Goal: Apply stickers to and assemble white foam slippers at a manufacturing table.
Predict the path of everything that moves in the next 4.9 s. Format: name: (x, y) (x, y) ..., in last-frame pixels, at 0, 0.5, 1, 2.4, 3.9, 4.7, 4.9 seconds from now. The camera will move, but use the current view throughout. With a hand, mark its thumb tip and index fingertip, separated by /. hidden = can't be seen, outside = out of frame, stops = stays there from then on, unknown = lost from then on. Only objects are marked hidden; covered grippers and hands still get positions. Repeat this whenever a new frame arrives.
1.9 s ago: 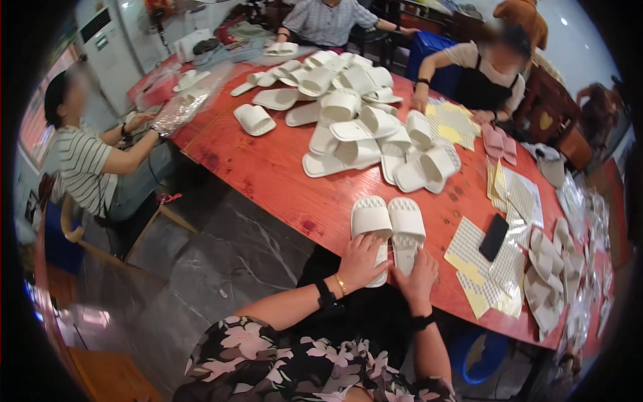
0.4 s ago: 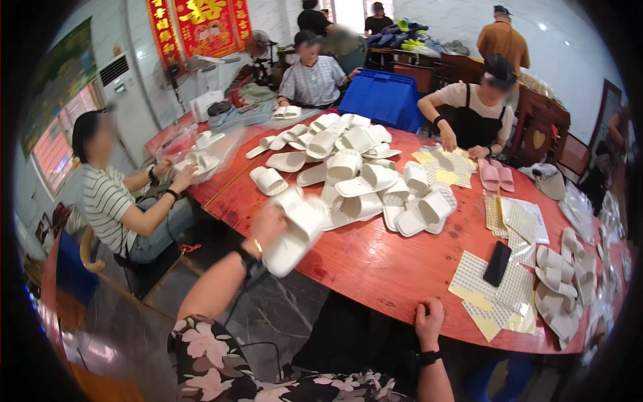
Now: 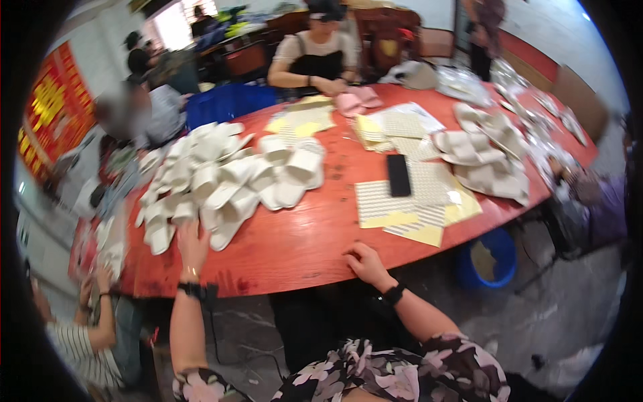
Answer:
white foam slipper: (480, 161) (480, 161) (481, 166) (303, 274) (289, 265) stops
white foam slipper: hidden (489, 176) (493, 175) (321, 226) (313, 238) stops
left hand: (207, 234)/(194, 222) (283, 276)/(273, 263) (288, 277)/(277, 265) (261, 269)/(252, 258) (305, 253)/(287, 227) (311, 241)/(297, 220) (311, 241)/(297, 220)
right hand: (349, 255)/(348, 253) (484, 179)/(489, 174) (478, 170)/(484, 161) (386, 226)/(385, 204) (339, 269)/(338, 244) (320, 278)/(317, 275) (318, 278)/(315, 273)

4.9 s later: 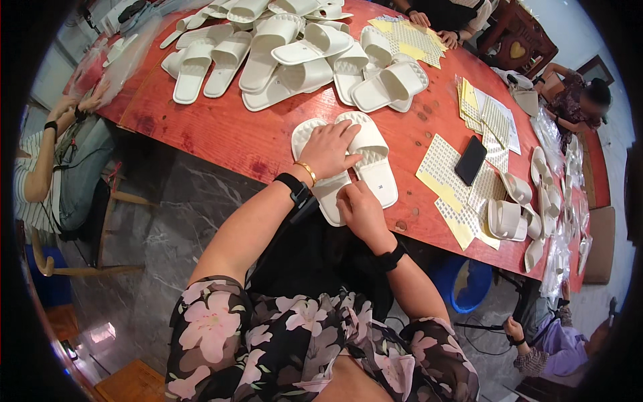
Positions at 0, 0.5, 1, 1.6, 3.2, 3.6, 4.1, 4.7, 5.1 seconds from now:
right hand: (343, 202)/(344, 195) (389, 187)/(390, 186) (387, 182)/(389, 178) (383, 188)/(385, 185) (381, 190)/(383, 186) (378, 190)/(374, 186) (375, 190)/(375, 185) (383, 193)/(381, 185) (372, 184)/(373, 184)

